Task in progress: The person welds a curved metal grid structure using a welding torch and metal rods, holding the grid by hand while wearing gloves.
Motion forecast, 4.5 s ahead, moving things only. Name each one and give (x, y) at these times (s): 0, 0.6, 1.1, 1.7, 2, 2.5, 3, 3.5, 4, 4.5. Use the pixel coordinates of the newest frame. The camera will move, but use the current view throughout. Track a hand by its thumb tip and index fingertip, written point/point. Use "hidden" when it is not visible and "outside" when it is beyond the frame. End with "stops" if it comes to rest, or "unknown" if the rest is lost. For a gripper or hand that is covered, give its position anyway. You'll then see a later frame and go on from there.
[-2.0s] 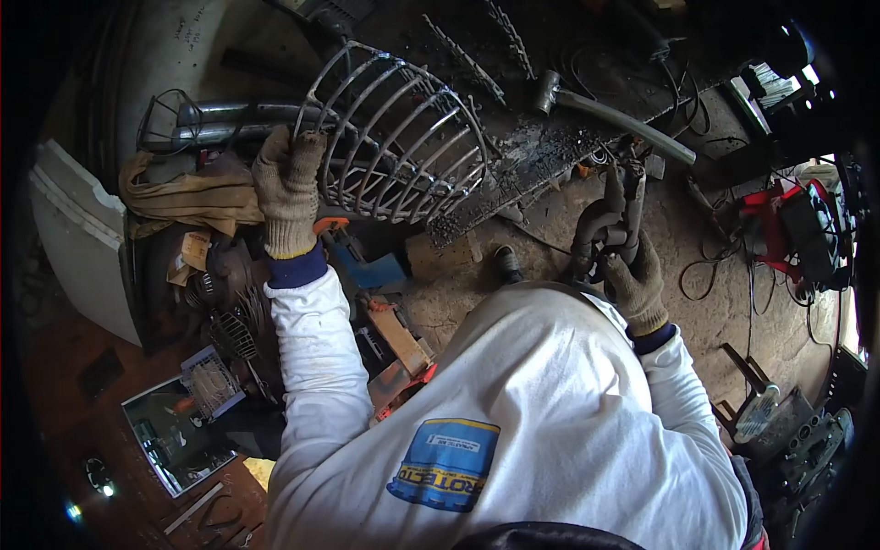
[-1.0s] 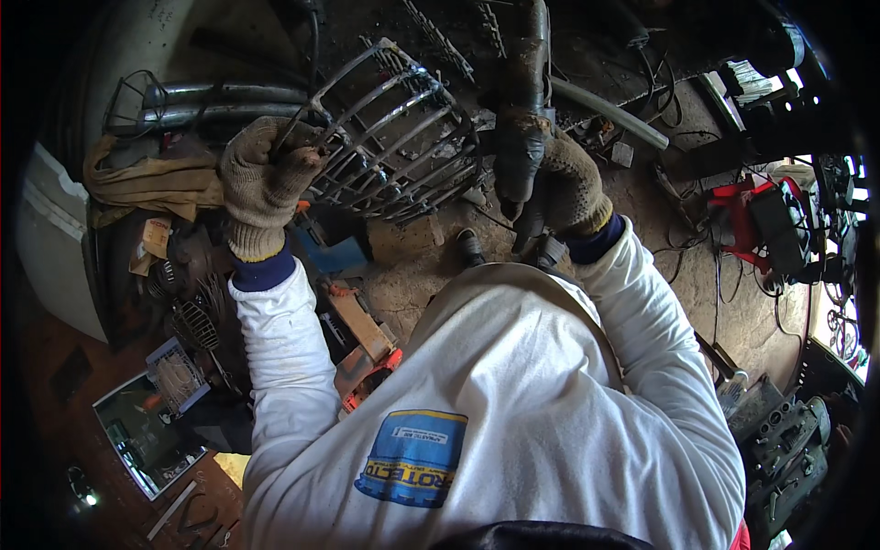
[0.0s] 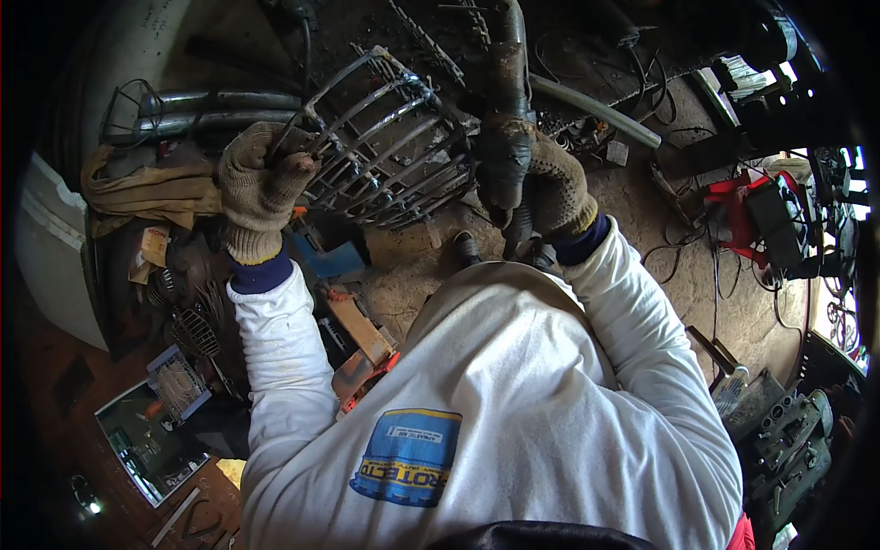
curved metal wire grid: (385, 140) (392, 127) (423, 132) (428, 132) (426, 133) (424, 134) (422, 130) (424, 132) (424, 130) (417, 133)
welding electrode holder (torch): (506, 131) (558, 194) (527, 206) (521, 199) (522, 198) (528, 196) (542, 197) (525, 196) stops
left hand: (318, 160)/(301, 139) (341, 124)/(323, 119) (396, 136)/(358, 126) (400, 142)/(361, 132) (402, 143)/(364, 134) (379, 144)/(366, 117) (395, 133)/(357, 127) (397, 136)/(356, 131) (396, 134)/(359, 128) (387, 142)/(351, 119)
right hand: (524, 145)/(481, 130) (550, 240)/(559, 188) (528, 247)/(540, 199) (524, 241)/(534, 196) (524, 239)/(533, 196) (531, 240)/(531, 205) (539, 237)/(545, 195) (528, 241)/(536, 191) (528, 242)/(535, 189) (525, 241)/(526, 207)

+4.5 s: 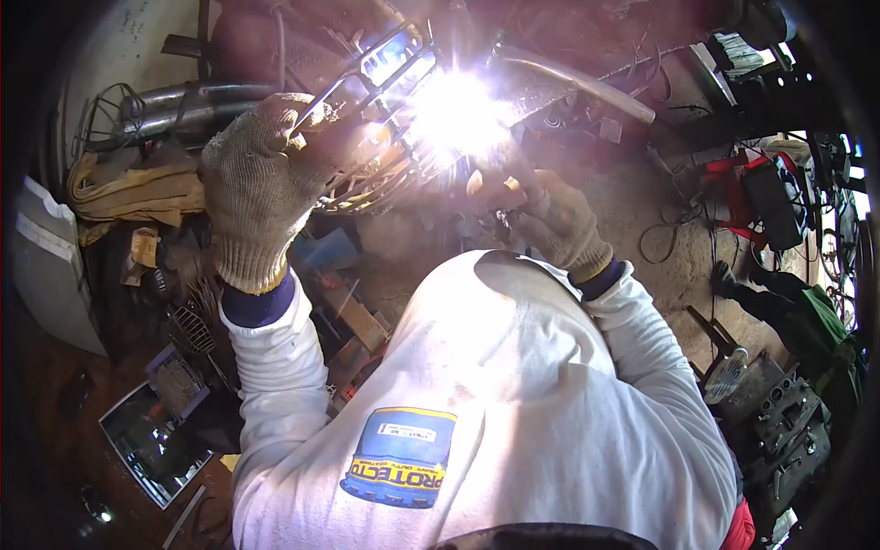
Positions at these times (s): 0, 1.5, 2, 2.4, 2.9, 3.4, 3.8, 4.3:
curved metal wire grid: (388, 117) (355, 194) (357, 193) (357, 201) (339, 205) (331, 186) stops
welding electrode holder (torch): (509, 176) (478, 219) (479, 221) (477, 221) (477, 234) (453, 224) stops
left hand: (355, 129)/(318, 108) (311, 202)/(292, 185) (300, 197)/(284, 173) (311, 201)/(289, 186) (283, 208)/(285, 183) (273, 176)/(270, 164) (268, 176)/(264, 157) (223, 173)/(247, 159)
right hand: (513, 225)/(513, 190) (486, 271)/(489, 222) (485, 265)/(480, 246) (482, 264)/(480, 239) (480, 283)/(487, 235) (460, 271)/(472, 222) (458, 268)/(472, 217) (458, 266)/(463, 222)

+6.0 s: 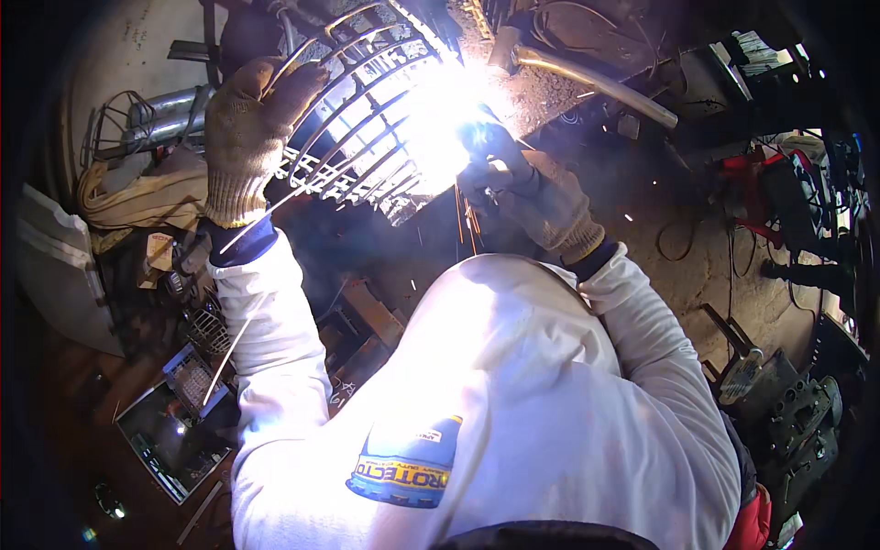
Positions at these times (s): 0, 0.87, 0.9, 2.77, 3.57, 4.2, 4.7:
curved metal wire grid: (366, 103) (369, 104) (370, 103) (365, 100) (376, 105) (378, 98) (384, 96)
welding electrode holder (torch): (495, 158) (502, 158) (502, 158) (515, 154) (509, 169) (503, 156) (498, 154)
left hand: (310, 73)/(309, 73) (261, 78)/(285, 62) (278, 78)/(293, 67) (252, 81)/(285, 66) (324, 96)/(306, 89) (338, 100)/(315, 91) (344, 93)/(317, 84)
right hand: (505, 199)/(504, 159) (519, 204)/(523, 158) (519, 203)/(523, 158) (524, 202)/(529, 157) (522, 216)/(526, 168) (517, 205)/(523, 163) (515, 202)/(520, 162)

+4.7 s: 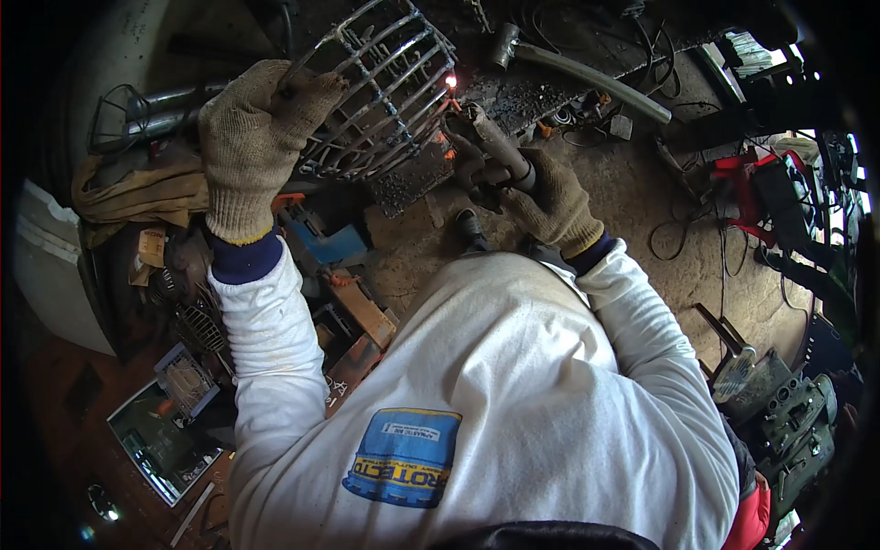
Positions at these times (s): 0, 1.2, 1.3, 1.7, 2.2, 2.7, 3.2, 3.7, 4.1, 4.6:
left hand: (339, 85)/(313, 76) (298, 88)/(298, 69) (301, 87)/(300, 69) (331, 77)/(303, 69) (294, 86)/(292, 64) (309, 91)/(314, 68) (314, 85)/(305, 69) (326, 82)/(301, 74) (325, 85)/(301, 75) (317, 93)/(308, 71)
right hand: (506, 197)/(512, 158) (517, 193)/(517, 150) (517, 194)/(517, 150) (503, 196)/(510, 158) (503, 191)/(502, 158) (502, 193)/(497, 158) (515, 198)/(513, 156) (504, 198)/(511, 157) (505, 191)/(508, 151) (500, 189)/(492, 164)

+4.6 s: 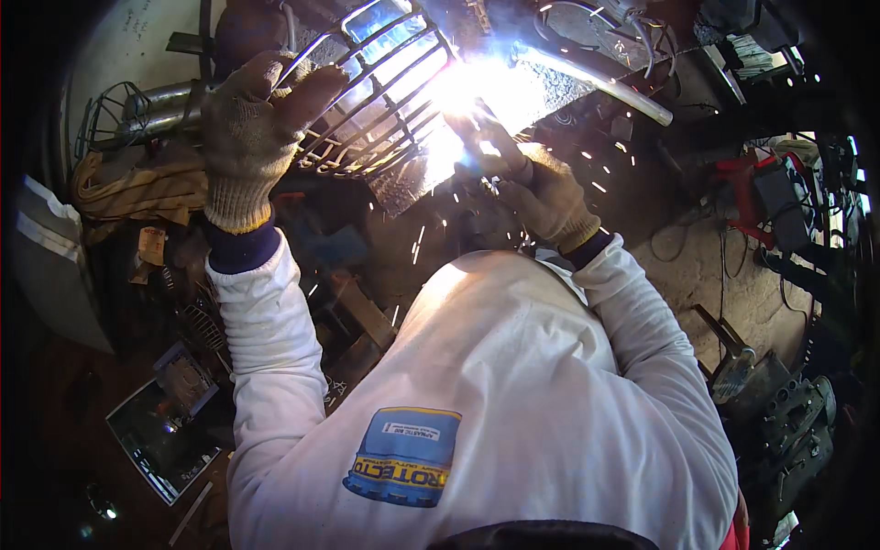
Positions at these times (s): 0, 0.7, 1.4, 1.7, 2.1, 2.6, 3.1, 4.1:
curved metal wire grid: (377, 88) (368, 86) (389, 82) (419, 20) stops
welding electrode holder (torch): (491, 146) (541, 158) (573, 161) (580, 150) (580, 132) (607, 142) (590, 153) (650, 225)
left hand: (323, 89)/(315, 67) (332, 21)/(338, 30) (358, 3)/outside (543, 221)/(511, 200) (596, 202)/(585, 182) (595, 233)/(606, 195) (553, 233)/(574, 189) (458, 271)/(467, 249)
right hand: (501, 187)/(494, 163) (541, 197)/(549, 172) (577, 201)/(570, 178) (607, 179)/(576, 158) (613, 154)/(576, 137) (591, 221)/(596, 133) (565, 242)/(563, 154) (602, 290)/(619, 232)

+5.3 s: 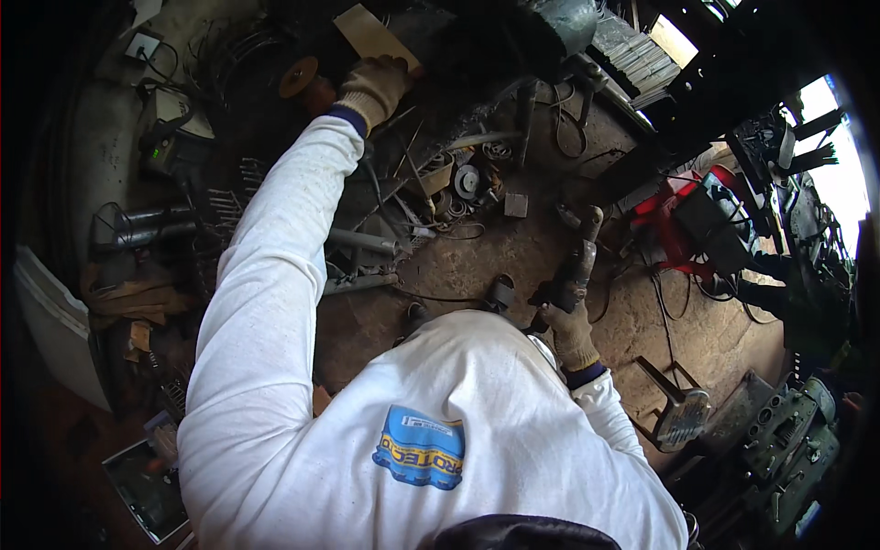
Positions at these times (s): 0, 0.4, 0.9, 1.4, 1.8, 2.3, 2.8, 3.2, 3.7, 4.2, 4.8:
welding electrode holder (torch): (575, 268) (565, 247) (548, 249) (546, 254) (562, 257) (548, 242) (532, 242) (538, 242) (539, 247) (534, 241) (536, 234)
long thin welding rod: hidden hidden hidden hidden (480, 124) (399, 116) (366, 135) (375, 147) (374, 147) (376, 142) (366, 157)
left hand: (411, 76)/(399, 64) (433, 124)/(431, 112) (427, 113)/(445, 94) (450, 147)/(458, 132) (480, 104)/(487, 96) (273, 87)/(311, 68) (252, 127)/(278, 101) (261, 141)/(285, 112) (271, 143)/(299, 107) (316, 125)/(325, 95) (320, 145)/(330, 112)
right hand: (540, 309)/(550, 283) (533, 288)/(543, 263) (518, 292)/(532, 260) (512, 301)/(546, 260) (525, 307)/(553, 263) (512, 303)/(515, 270) (498, 306)/(502, 267) (505, 309)/(510, 275) (525, 320)/(513, 263) (500, 312)/(510, 252) (497, 306)/(511, 256)

